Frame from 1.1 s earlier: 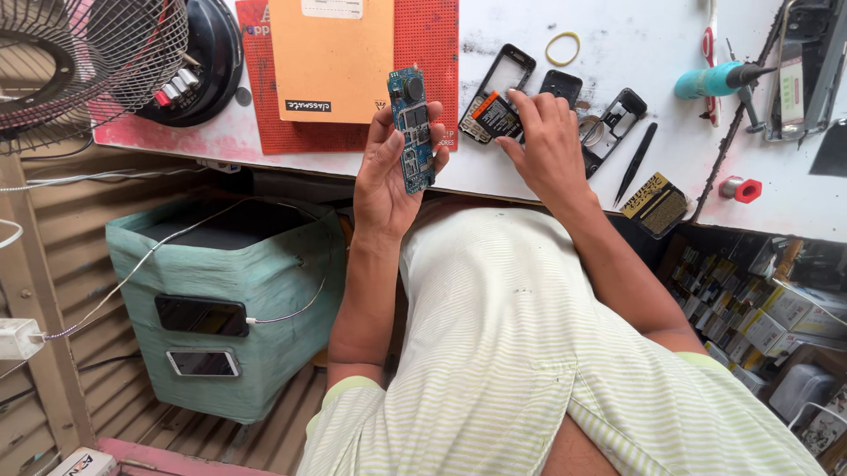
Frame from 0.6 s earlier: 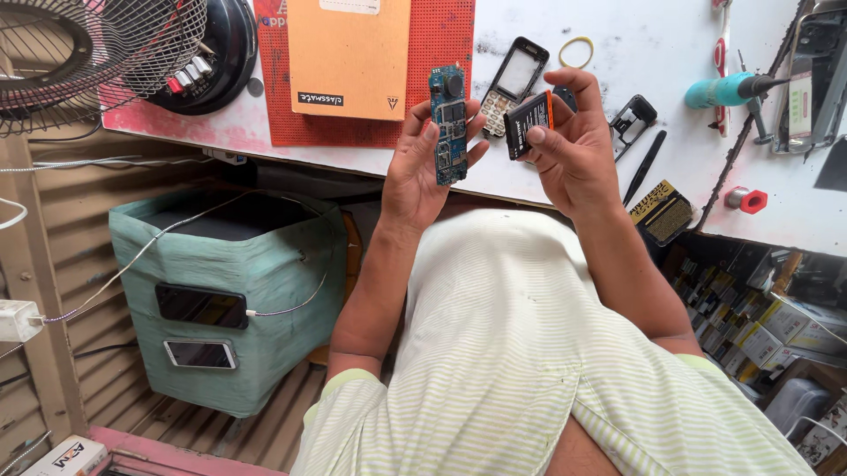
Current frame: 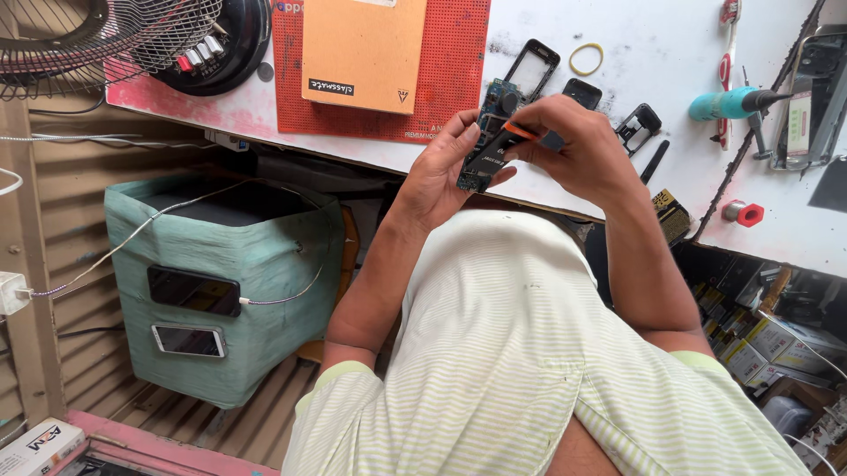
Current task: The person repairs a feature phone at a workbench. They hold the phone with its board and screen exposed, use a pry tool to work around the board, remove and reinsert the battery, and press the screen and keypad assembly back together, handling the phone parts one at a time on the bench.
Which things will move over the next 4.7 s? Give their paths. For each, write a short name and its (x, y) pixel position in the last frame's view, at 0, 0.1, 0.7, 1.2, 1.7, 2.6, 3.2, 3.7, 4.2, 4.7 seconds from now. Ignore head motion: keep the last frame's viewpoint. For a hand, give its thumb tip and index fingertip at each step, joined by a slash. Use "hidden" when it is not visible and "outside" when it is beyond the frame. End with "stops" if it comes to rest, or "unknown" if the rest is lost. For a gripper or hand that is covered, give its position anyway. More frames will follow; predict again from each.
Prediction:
blue phone circuit board with screen: (487, 136) (486, 138) (487, 131) (489, 129) (489, 126) (500, 122) (497, 129) (502, 129) (504, 126) (511, 123)
black battery with orange stripe: (502, 148) (498, 144) (492, 135) (495, 134) (492, 133) (509, 132) (505, 138) (509, 135) (511, 133) (516, 129)
left hand: (468, 124)/(488, 114) (469, 125)/(491, 117) (466, 116)/(493, 108) (467, 112)/(494, 104) (467, 110)/(496, 103) (486, 117)/(501, 103) (488, 125)/(496, 103) (492, 126)/(503, 108) (495, 120)/(506, 103) (496, 145)/(502, 103)
right hand: (511, 156)/(518, 126) (504, 150)/(512, 114) (493, 173)/(497, 100) (497, 171)/(503, 102) (493, 176)/(498, 100) (496, 186)/(524, 95) (499, 195)/(517, 103) (508, 178)/(510, 131) (498, 195)/(510, 115) (500, 186)/(531, 107)

